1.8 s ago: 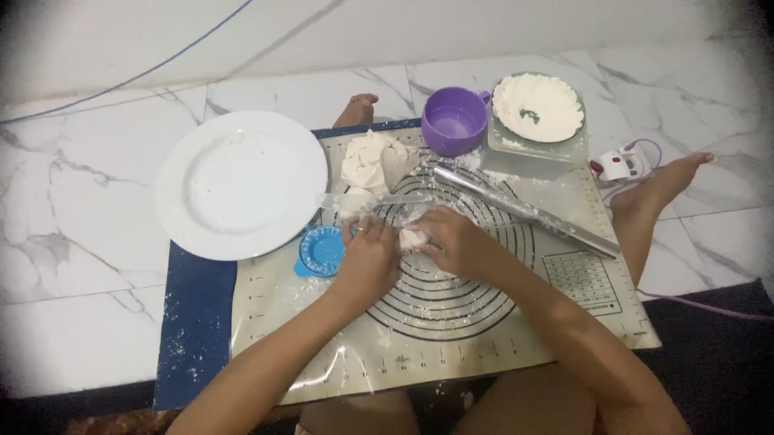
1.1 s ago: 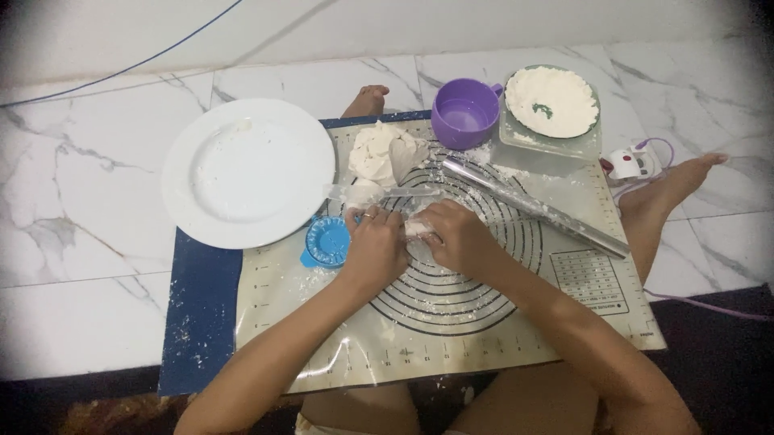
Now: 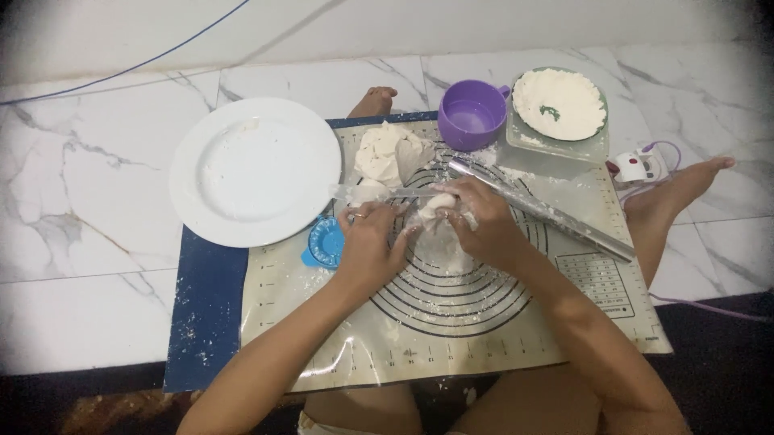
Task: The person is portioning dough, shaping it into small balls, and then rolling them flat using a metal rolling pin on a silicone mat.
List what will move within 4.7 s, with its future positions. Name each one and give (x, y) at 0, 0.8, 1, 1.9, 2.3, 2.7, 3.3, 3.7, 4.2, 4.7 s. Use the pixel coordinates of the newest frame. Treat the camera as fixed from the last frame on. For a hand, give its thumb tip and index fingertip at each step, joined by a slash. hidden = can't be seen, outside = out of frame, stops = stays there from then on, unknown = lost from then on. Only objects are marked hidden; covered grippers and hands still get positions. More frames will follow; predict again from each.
small piece of white dough: (437, 207) (419, 227) (419, 228) (426, 229) (429, 223) (429, 220) (435, 224) (429, 227) stops
left hand: (412, 229)/(405, 214) (407, 237)/(407, 225) (410, 241)/(409, 227) (411, 241)/(411, 224) (417, 237)/(411, 223) (417, 231)/(413, 219) (417, 229)/(416, 218) (417, 245)/(414, 224) (419, 245)/(410, 217) (412, 233)/(411, 218)
right hand: (440, 211)/(440, 192) (432, 227)/(426, 223) (435, 231)/(428, 222) (428, 235)/(428, 226) (431, 228)/(427, 221) (435, 224)/(429, 218) (455, 236)/(438, 221) (434, 242)/(430, 215) (441, 240)/(429, 216) (428, 235)/(417, 211)

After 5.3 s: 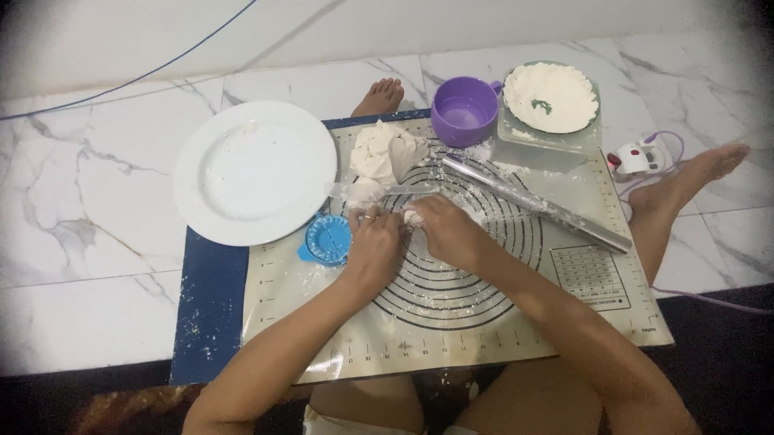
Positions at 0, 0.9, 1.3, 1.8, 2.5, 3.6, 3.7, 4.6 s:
left hand: (406, 229)/(401, 222) (405, 228)/(394, 209) (403, 232)/(393, 209) (404, 240)/(401, 213) (402, 232)/(401, 213) (398, 227)/(399, 219) (398, 225)/(399, 217) (408, 225)/(405, 214)
right hand: (420, 218)/(407, 207) (410, 207)/(406, 204) (427, 221)/(409, 209) (421, 236)/(413, 213) (408, 226)/(408, 214) (408, 220)/(408, 212) (408, 219)/(408, 211) (504, 203)/(512, 178)

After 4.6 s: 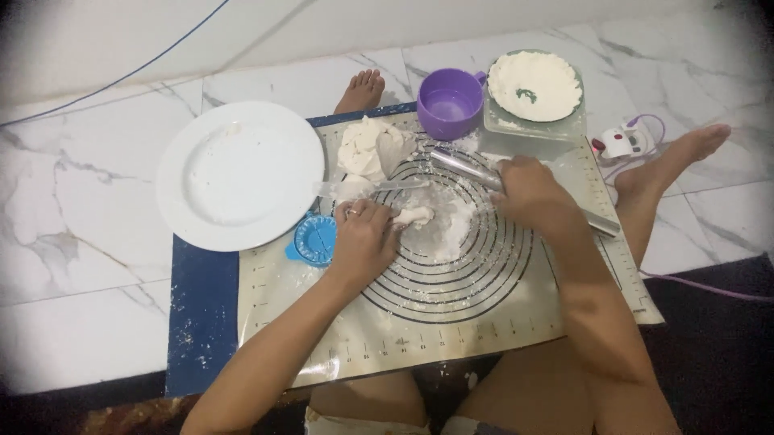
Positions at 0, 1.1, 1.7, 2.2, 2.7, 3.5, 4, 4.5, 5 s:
metal rolling pin: (524, 191) (432, 162) (384, 149) (372, 149) (401, 160) (396, 170) (397, 169) (411, 166) (411, 163)
clear plastic knife: (371, 186) (371, 186) (366, 196) (437, 141) (415, 159) (408, 178) (391, 213) (408, 176) (426, 158)
left hand: (400, 224)/(397, 214) (397, 238)/(387, 215) (385, 226)/(366, 213) (355, 217)/(385, 229) (369, 213)/(393, 237) (368, 211)/(385, 237) (374, 213)/(387, 244) (377, 211)/(398, 226) (376, 214)/(396, 229)
right hand: (496, 198)/(503, 172) (421, 203)/(409, 197) (399, 211)/(401, 200) (448, 154)/(438, 149) (432, 161)/(431, 171) (420, 180)/(429, 191) (393, 208)/(412, 221) (420, 172)/(441, 193) (435, 158)/(452, 183)

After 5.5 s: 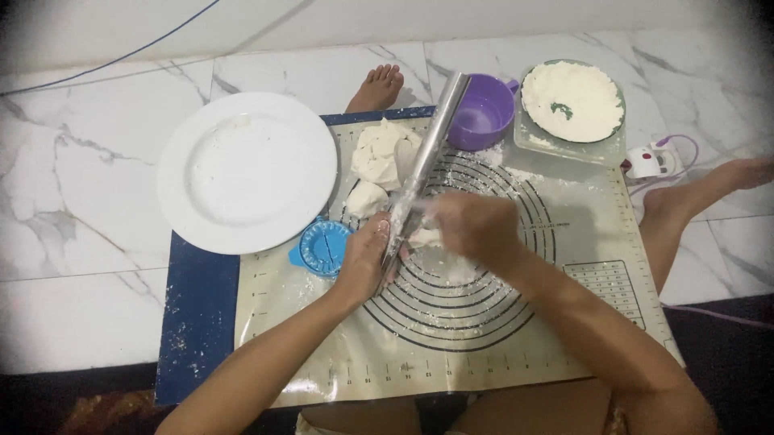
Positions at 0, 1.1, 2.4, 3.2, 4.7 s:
metal rolling pin: (421, 176) (423, 169) (422, 168) (429, 166) (430, 154)
clear plastic knife: (421, 205) (402, 240) (402, 242) (440, 190) (410, 217)
left hand: (381, 222)/(408, 236) (382, 224)/(407, 224) (380, 219)/(402, 219) (386, 222)/(404, 216) (413, 245)/(400, 215)
right hand: (432, 205)/(445, 220) (408, 236)/(430, 235) (419, 235)/(427, 229) (441, 189)/(460, 205) (427, 217)/(445, 228)

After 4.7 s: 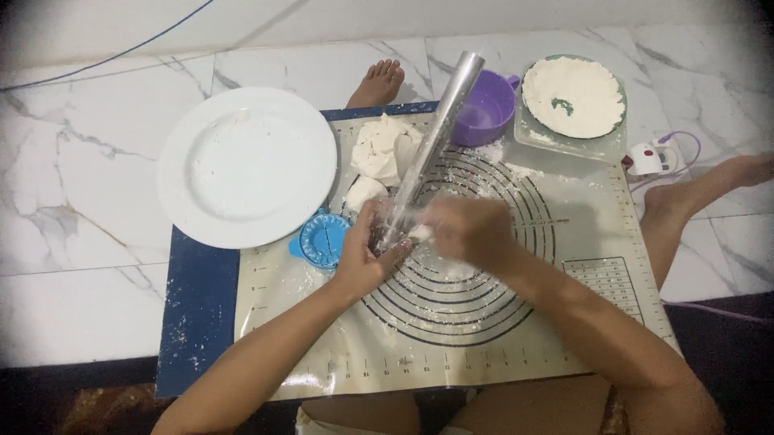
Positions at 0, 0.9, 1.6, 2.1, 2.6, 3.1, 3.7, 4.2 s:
clear plastic knife: (408, 215) (419, 200) (418, 203) (395, 231) (406, 204) (454, 167) (454, 164) (422, 186)
left hand: (411, 242)/(398, 213) (414, 239)/(395, 215) (405, 239)/(389, 206) (403, 235)/(390, 208) (402, 235)/(382, 216) (396, 235)/(384, 222) (385, 235)/(380, 217) (393, 231)/(377, 213)
right hand: (424, 215)/(442, 225) (429, 199)/(447, 211) (442, 194)/(450, 214) (404, 229)/(423, 223) (420, 206)/(432, 225) (469, 168)/(479, 193) (466, 163)/(481, 192) (435, 186)/(451, 207)

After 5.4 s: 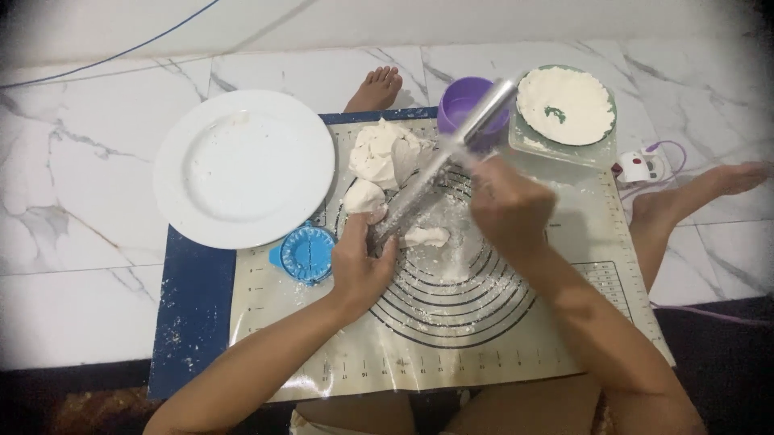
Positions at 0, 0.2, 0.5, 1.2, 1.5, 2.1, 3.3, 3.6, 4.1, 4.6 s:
small piece of white dough: (426, 237) (426, 237) (426, 237) (426, 237) (426, 237) (426, 237) (426, 237) (426, 237) (426, 237) (442, 252)
metal rolling pin: (440, 162) (431, 154) (434, 158) (439, 156) (439, 162) (440, 159) (437, 146) (390, 137) (386, 147) (377, 154)
clear plastic knife: (467, 158) (396, 219) (471, 152) (489, 140) (395, 215) (394, 214) (434, 180) (442, 157) (442, 189) (476, 192)
left hand: (395, 237)/(382, 221) (388, 232)/(375, 218) (392, 233)/(378, 215) (391, 230)/(378, 216) (392, 230)/(379, 218) (385, 228)/(375, 215) (386, 219)/(376, 200) (371, 205)/(358, 195) (357, 207)/(346, 181) (356, 206)/(346, 182)
right hand: (472, 157)/(481, 190) (415, 219)/(425, 236) (481, 155)/(491, 181) (492, 151)/(497, 173) (409, 214)/(426, 232) (411, 215)/(418, 226) (443, 173)/(450, 194) (457, 160)/(465, 162) (433, 234)/(414, 213) (430, 245)/(410, 240)

